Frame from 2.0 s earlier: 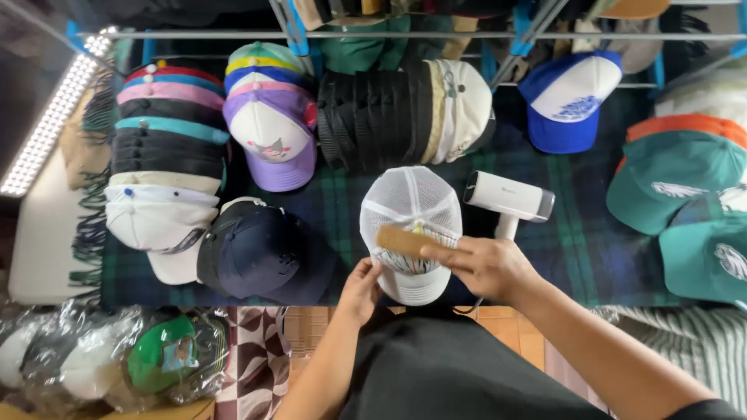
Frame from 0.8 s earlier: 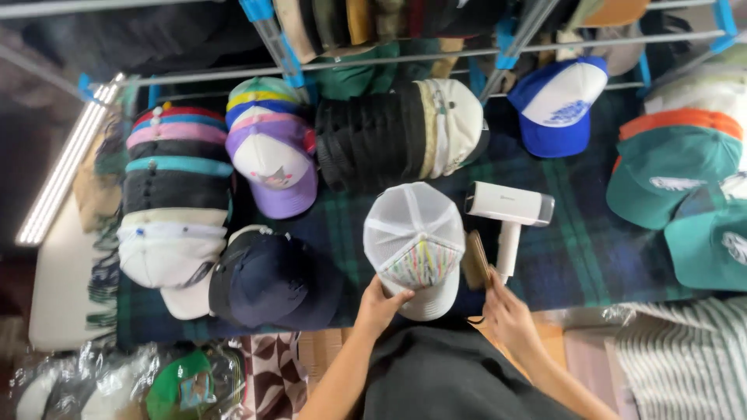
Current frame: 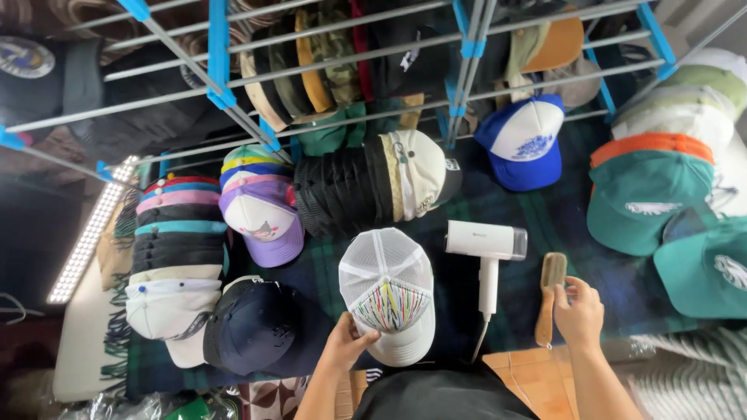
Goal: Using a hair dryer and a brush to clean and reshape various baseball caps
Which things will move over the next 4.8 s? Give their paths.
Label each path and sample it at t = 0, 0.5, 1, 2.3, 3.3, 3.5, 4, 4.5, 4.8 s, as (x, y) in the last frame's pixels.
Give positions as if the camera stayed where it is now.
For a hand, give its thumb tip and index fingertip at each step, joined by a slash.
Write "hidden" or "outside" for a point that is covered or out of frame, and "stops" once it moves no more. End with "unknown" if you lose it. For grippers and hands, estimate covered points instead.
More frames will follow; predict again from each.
white hair dryer: (488, 245) (483, 236) (408, 200) (443, 205) (476, 264) (479, 282) (373, 225) (314, 222) (294, 248)
left hand: (378, 332)/(366, 322) (382, 281)/(371, 260) (354, 253)/(357, 235) (343, 252)/(351, 241) (343, 253)/(351, 242) (341, 255)/(350, 242) (317, 260)/(345, 244) (294, 283)/(324, 256) (294, 294)/(323, 263)
right hand: (558, 287)/(563, 281) (480, 276)/(489, 266) (442, 237)/(435, 197) (467, 241)/(469, 210) (485, 305)/(494, 280) (485, 325)/(493, 299) (404, 272)/(395, 226) (348, 247)/(325, 214) (333, 262)/(302, 238)

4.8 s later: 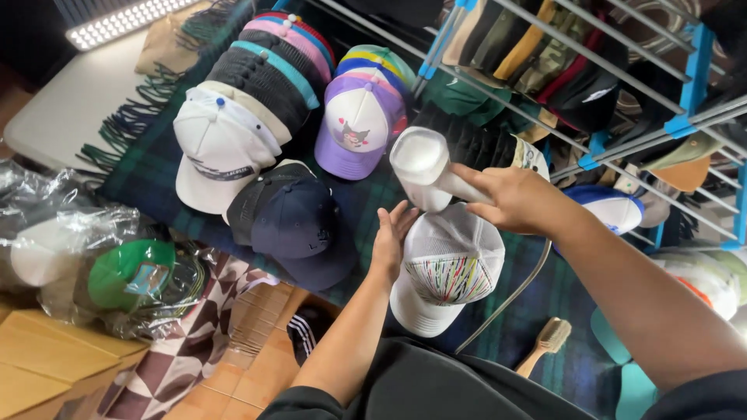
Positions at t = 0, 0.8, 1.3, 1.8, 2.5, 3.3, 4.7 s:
white hair dryer: (426, 170) (450, 211) (494, 215) (528, 213) (547, 287) (547, 286) (508, 315)
white mesh cap with multicolored streaks: (449, 264) (446, 271) (451, 269) (451, 264) (444, 267) (475, 263) (452, 242)
left hand: (376, 210)/(407, 200) (382, 220)/(415, 215) (405, 210)/(431, 210) (407, 223)/(420, 219) (427, 306)/(406, 287) (477, 287)/(497, 239) (439, 304)/(491, 233)
right hand: (469, 207)/(450, 167) (504, 247)/(481, 201) (526, 267)/(525, 222) (538, 269)/(555, 229) (536, 338)/(565, 312) (533, 325)/(540, 324) (474, 324)/(480, 342)

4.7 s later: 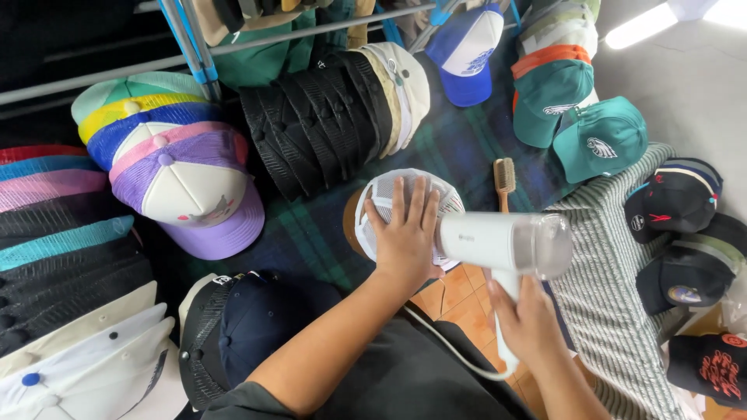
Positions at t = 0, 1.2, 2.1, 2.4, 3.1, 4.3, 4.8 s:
white hair dryer: (504, 247) (489, 301) (466, 288) (453, 300) (467, 289) (482, 231) (478, 210)
white mesh cap with multicolored streaks: (409, 222) (446, 224) (462, 217) (464, 218) (463, 216) (472, 187) (466, 177)
left hand: (444, 277)/(435, 189) (468, 222)/(459, 190) (469, 204)/(462, 183) (471, 205)/(463, 183) (470, 205)/(458, 175) (482, 194)/(462, 167) (484, 185)/(460, 165)
right hand: (492, 285)/(500, 284) (483, 322)/(465, 318) (456, 305)/(446, 304) (444, 319)/(434, 319) (459, 309)/(451, 310) (493, 253)/(496, 260) (491, 229)/(493, 243)

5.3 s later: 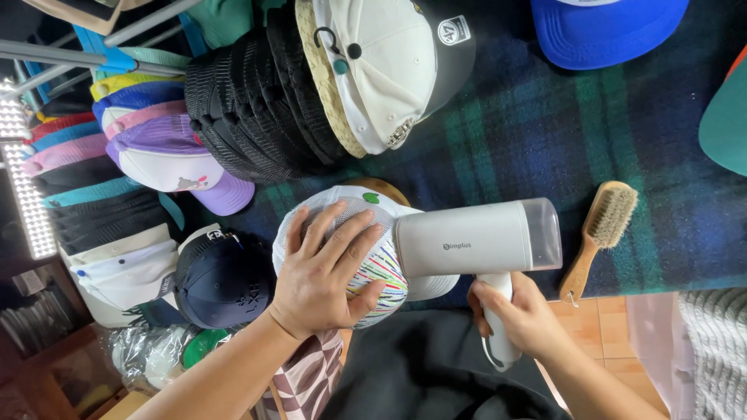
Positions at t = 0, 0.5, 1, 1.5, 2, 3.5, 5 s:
wooden bristle brush: (596, 237) (596, 237) (596, 237) (596, 237) (596, 237) (596, 237) (457, 329)
white hair dryer: (479, 243) (466, 186) (488, 208) (491, 216) (487, 292) (525, 232) (494, 198)
white mesh cap with multicolored streaks: (362, 253) (369, 259) (357, 268) (354, 273) (349, 275) (374, 237) (359, 263)
left hand: (383, 282)/(379, 228) (385, 282)/(382, 225) (378, 283)/(375, 230) (378, 283)/(376, 234) (375, 285)/(373, 235) (363, 300)/(367, 289) (338, 301)/(343, 300)
right hand: (476, 283)/(480, 300) (472, 230)/(476, 241) (491, 256)/(506, 272) (490, 261)/(505, 265) (464, 332)/(477, 344) (509, 256)/(512, 255) (468, 360)/(468, 334)

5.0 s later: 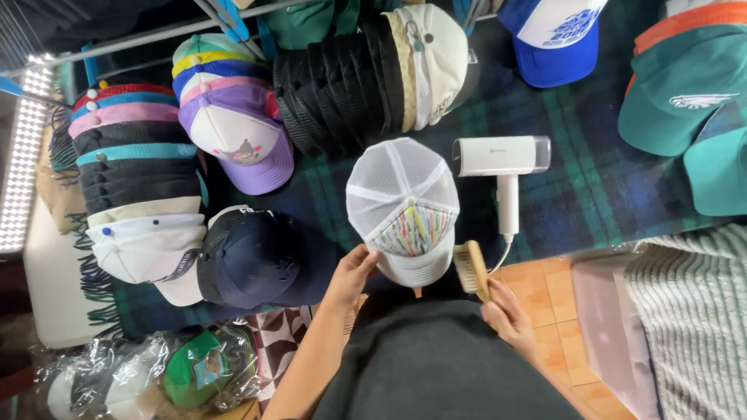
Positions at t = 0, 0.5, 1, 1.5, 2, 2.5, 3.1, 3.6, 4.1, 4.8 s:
wooden bristle brush: (479, 283) (461, 298) (472, 235) (389, 272) (452, 293) (481, 271) (480, 199) (449, 216) (442, 180) (420, 189)
left hand: (380, 251)/(382, 252) (378, 247)/(383, 255) (381, 249)/(386, 256) (368, 245)/(391, 253) (340, 243)/(380, 262) (366, 244)/(384, 252) (385, 252)/(387, 245) (342, 226)/(341, 214) (360, 200)/(344, 182) (341, 215)/(341, 189)
right hand: (493, 306)/(492, 279) (466, 322)/(472, 294) (462, 255)/(473, 235) (395, 288)/(382, 274) (462, 312)/(447, 301) (486, 304)/(484, 279) (483, 226)/(490, 202) (470, 241)/(463, 216) (469, 197)/(455, 180) (448, 192)/(448, 189)

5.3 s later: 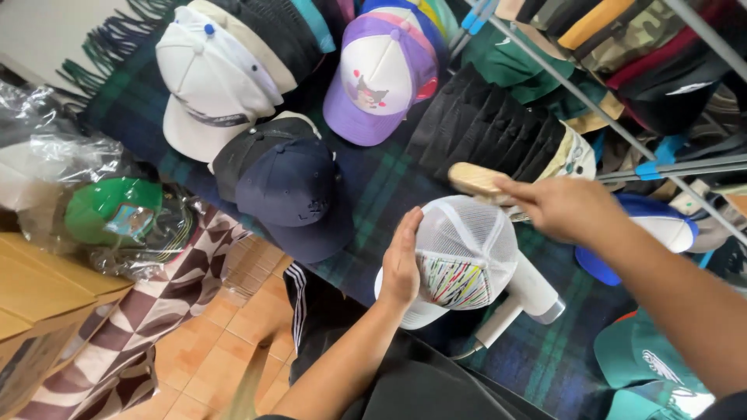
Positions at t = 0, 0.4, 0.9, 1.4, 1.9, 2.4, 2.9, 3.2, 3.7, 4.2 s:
wooden bristle brush: (495, 187) (432, 198) (417, 242) (522, 217) (528, 242) (481, 286) (459, 312) (513, 297) (504, 285) (477, 340)
white mesh cap with multicolored streaks: (455, 259) (448, 268) (449, 268) (448, 261) (450, 264) (448, 260) (443, 258) (444, 257) (444, 255) (494, 268)
left hand: (407, 231)/(421, 212) (368, 257)/(397, 251) (373, 255)/(394, 251) (381, 257)/(397, 252) (402, 271)/(398, 256) (401, 280)/(395, 262) (403, 281)/(392, 267) (402, 283)/(389, 274) (435, 319)/(423, 321) (488, 343)/(496, 342)
right hand: (518, 205)/(497, 182) (456, 199)/(433, 207) (431, 237)/(421, 239) (536, 226)/(522, 215) (531, 271)/(527, 267) (465, 320)/(460, 317) (445, 332)/(461, 315) (493, 313)/(514, 302) (488, 300)/(506, 284) (469, 364)/(481, 342)

